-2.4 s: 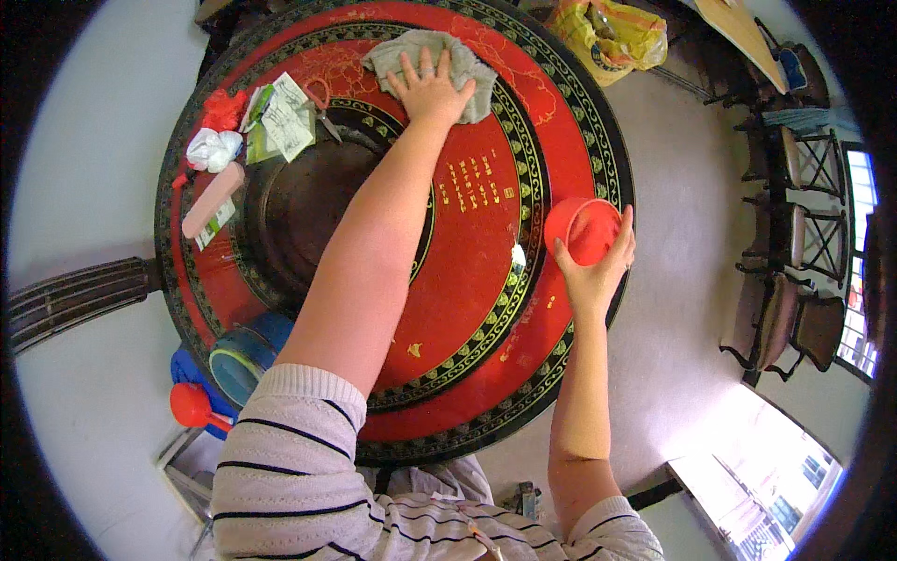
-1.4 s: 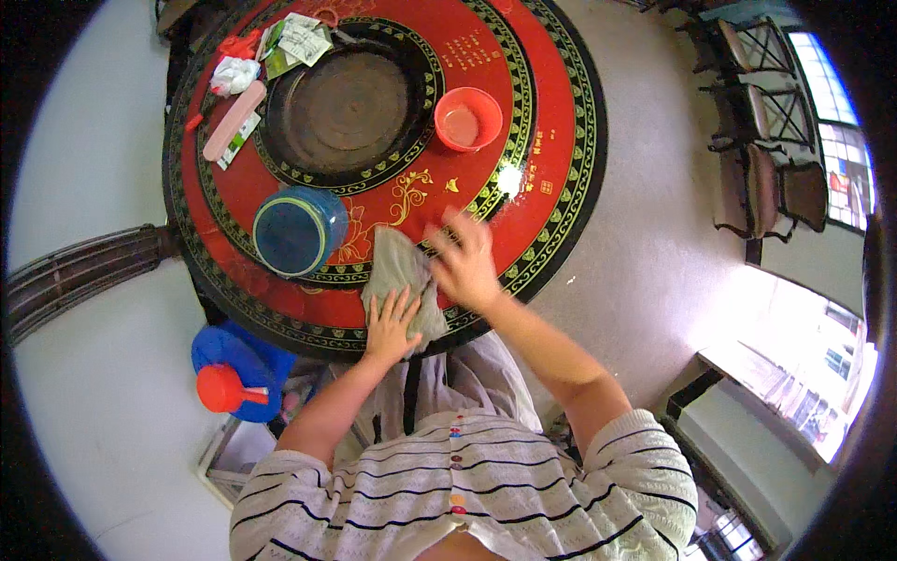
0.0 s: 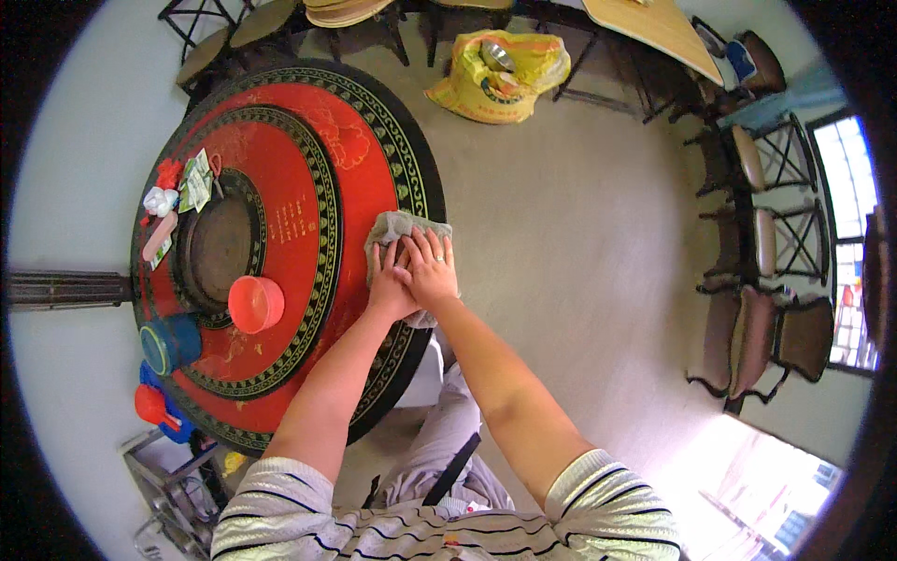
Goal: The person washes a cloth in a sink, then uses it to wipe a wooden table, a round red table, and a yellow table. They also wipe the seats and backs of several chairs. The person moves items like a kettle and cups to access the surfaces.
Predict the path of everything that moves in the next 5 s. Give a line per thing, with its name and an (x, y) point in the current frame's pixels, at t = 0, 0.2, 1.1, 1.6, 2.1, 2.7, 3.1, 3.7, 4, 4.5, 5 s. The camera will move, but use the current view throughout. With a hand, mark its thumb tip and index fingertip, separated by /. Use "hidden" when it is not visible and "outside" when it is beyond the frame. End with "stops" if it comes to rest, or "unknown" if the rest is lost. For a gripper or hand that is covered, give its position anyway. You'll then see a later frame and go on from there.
grey cleaning cloth: (408, 261) (413, 226) (578, 117) (633, 33) (644, 52) (659, 23) (656, 2) (666, 18) (673, 51) (654, 48) (645, 4)
left hand: (429, 291)/(421, 246) (441, 252)/(425, 211) (576, 108)/(578, 89) (614, 31)/(624, 22) (637, 48)/(638, 40) (662, 28)/(658, 15) (660, 8)/outside (668, 23)/(666, 15) (677, 57)/(672, 44) (672, 59)/(659, 45) (657, 11)/outside
right hand: (394, 269)/(408, 236) (401, 234)/(410, 202) (583, 96)/(581, 95) (646, 50)/(651, 42) (641, 46)/(652, 48) (659, 22)/(659, 18) (657, 4)/outside (668, 20)/(668, 16) (673, 52)/(672, 44) (661, 52)/(652, 42) (643, 4)/outside

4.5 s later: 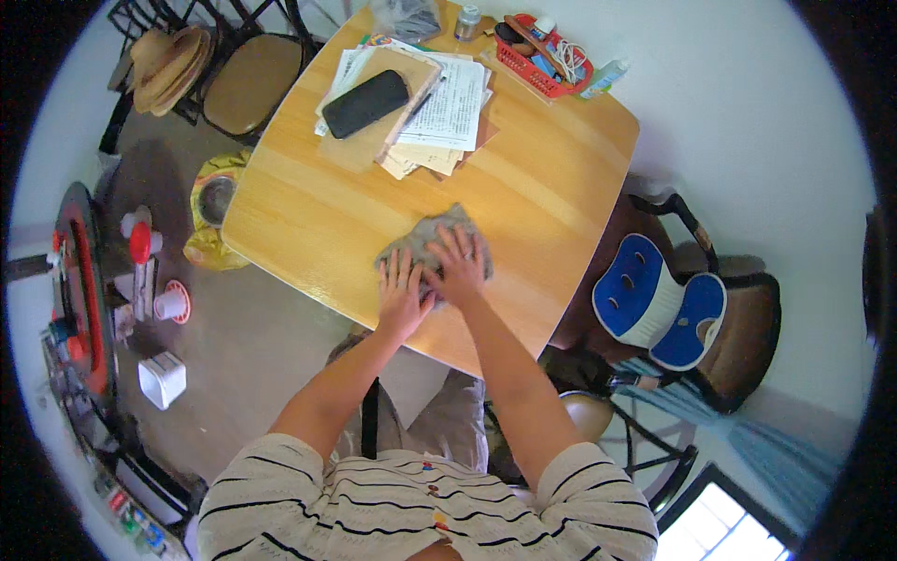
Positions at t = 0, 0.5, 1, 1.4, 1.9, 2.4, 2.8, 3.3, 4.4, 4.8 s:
grey cleaning cloth: (436, 252) (546, 139) (508, 301) (534, 295) (612, 141) (571, 184) (366, 224) (243, 198) (399, 258) (399, 258)
left hand: (434, 295)/(422, 261) (543, 169)/(532, 136) (503, 344)/(485, 316) (525, 335)/(506, 303) (596, 176)/(598, 146) (555, 227)/(552, 192) (374, 258)/(362, 220) (275, 208)/(252, 189) (325, 91)/(331, 114) (349, 89)/(337, 113)
right hand: (428, 272)/(432, 244) (534, 140)/(534, 118) (491, 315)/(487, 286) (511, 307)/(511, 278) (597, 150)/(604, 133) (555, 195)/(561, 171) (389, 254)/(382, 215) (275, 198)/(261, 177) (492, 135)/(484, 149) (481, 142)/(480, 147)

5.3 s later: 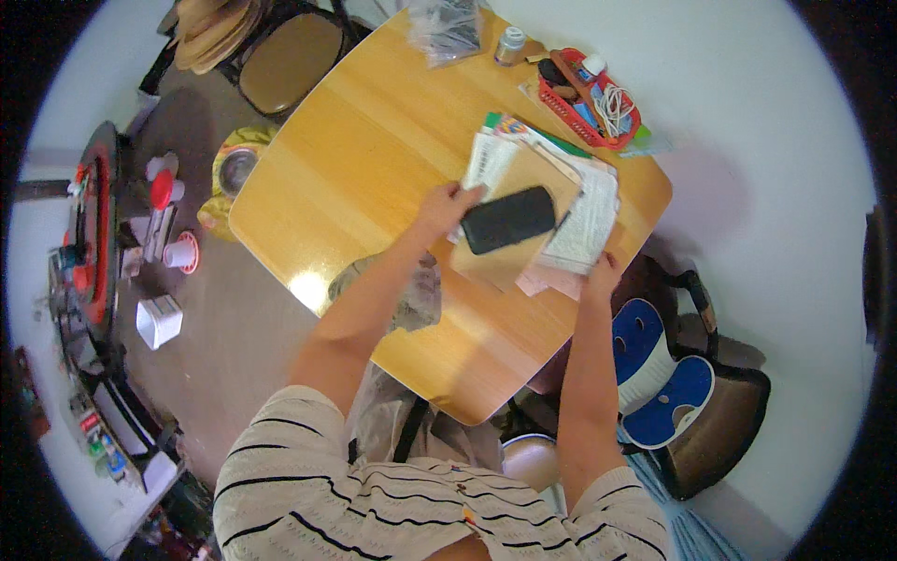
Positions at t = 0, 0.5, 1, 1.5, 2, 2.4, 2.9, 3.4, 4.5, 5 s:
grey cleaning cloth: (391, 292) (381, 289) (402, 253) (416, 218) (429, 186) (432, 184) (431, 121) (342, 76) (449, 128) (346, 295)
stack of papers with a black case on top: (533, 209) (547, 237) stops
clear blue-green spray bottle: (649, 146) (649, 146) (631, 176) (651, 167) (636, 150) (641, 158) (628, 155) stops
left hand: (481, 188)/(468, 200) (396, 301)/(360, 274) (415, 262)/(378, 227) unknown
right hand: (598, 250)/(598, 247) (629, 260)/(642, 261) (638, 214)/(651, 191) (656, 184)/(671, 174) (645, 141)/(663, 116) (648, 157)/(674, 134) (450, 142)/(470, 132) (357, 85)/(378, 62) (461, 130)/(489, 121) (356, 303)/(377, 275)

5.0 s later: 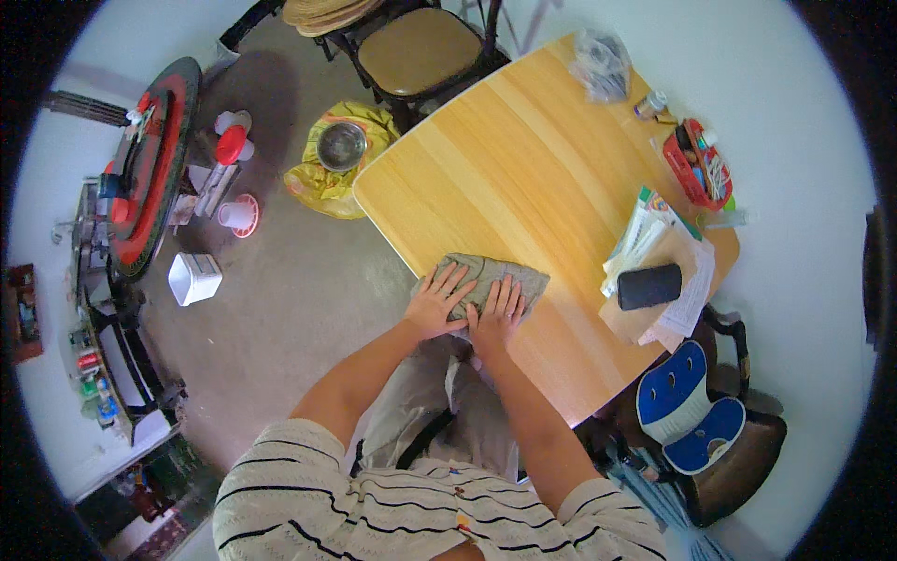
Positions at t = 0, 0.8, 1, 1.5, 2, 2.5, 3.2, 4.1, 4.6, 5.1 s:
grey cleaning cloth: (484, 290) (470, 187) (470, 184) (487, 170) (467, 172) (459, 177) (398, 72) (391, 45) (438, 76) (369, 96)
left hand: (468, 318)/(476, 279) (449, 203)/(467, 170) (449, 197)/(472, 168) (463, 175)/(494, 156) (454, 165)/(486, 169) (448, 163)/(468, 168) (379, 79)/(403, 72) (375, 60)/(384, 43) (426, 84)/(442, 81) (356, 102)/(368, 108)
right hand: (470, 301)/(498, 278) (465, 192)/(496, 183) (467, 189)/(498, 185) (482, 171)/(512, 178) (457, 175)/(477, 198) (455, 187)/(469, 205) (393, 77)/(412, 79) (379, 49)/(393, 40) (438, 89)/(454, 95) (361, 106)/(367, 112)

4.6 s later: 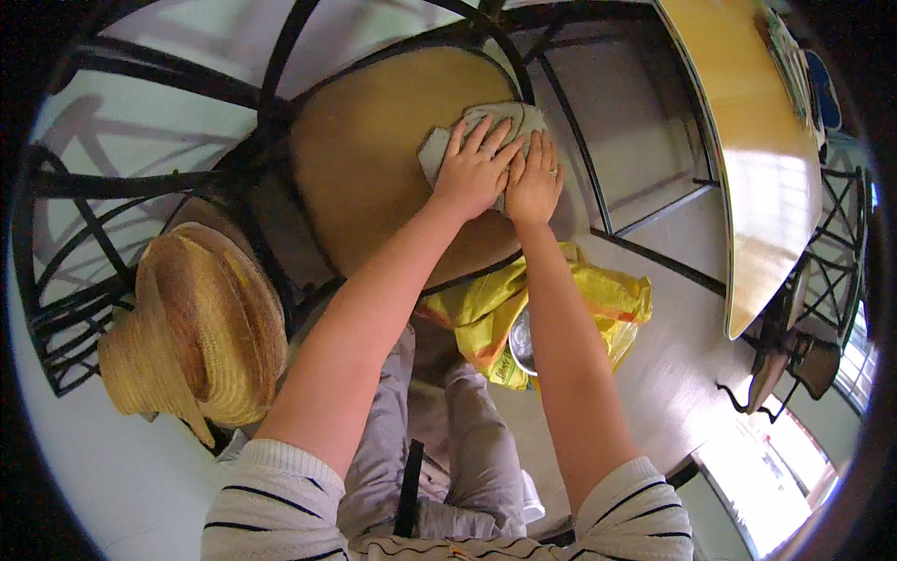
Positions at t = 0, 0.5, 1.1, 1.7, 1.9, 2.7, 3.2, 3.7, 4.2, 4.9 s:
grey cleaning cloth: (484, 146) (459, 274) hidden hidden hidden (157, 217) (45, 166) (34, 246) (26, 246) (57, 349)
left hand: (506, 171)/(518, 141) (473, 299)/(491, 280) unknown
right hand: (516, 154)/(532, 134) (481, 291)/(492, 282) unknown

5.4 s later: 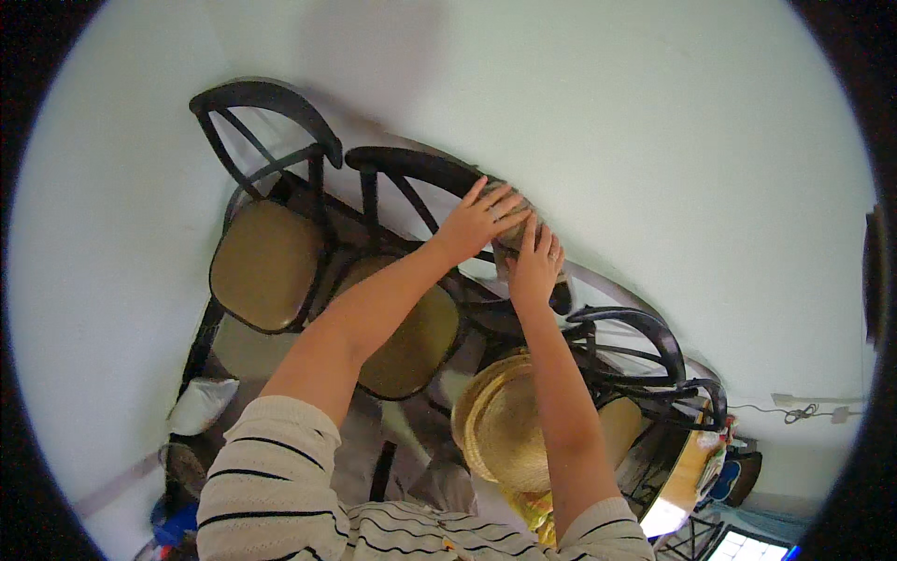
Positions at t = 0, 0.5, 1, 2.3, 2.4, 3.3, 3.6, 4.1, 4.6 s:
grey cleaning cloth: (513, 231) (431, 172) (449, 259) (292, 146) (298, 208) (261, 232) (246, 282) (302, 256) (335, 331)
left hand: (494, 225)/(525, 210) (407, 185)/(417, 158) (430, 240)/(450, 223) (269, 171)/(281, 152) (272, 227)/(283, 207) (258, 245)/(251, 227) (251, 304)/(239, 286) (299, 284)/(298, 254) (323, 357)/(335, 338)
right hand: (515, 256)/(534, 217) (435, 179)/(435, 154) (468, 263)/(464, 240) (291, 167)/(290, 156) (292, 234)/(296, 219) (256, 236)/(254, 217) (247, 302)/(240, 282) (307, 268)/(306, 248) (335, 348)/(344, 331)

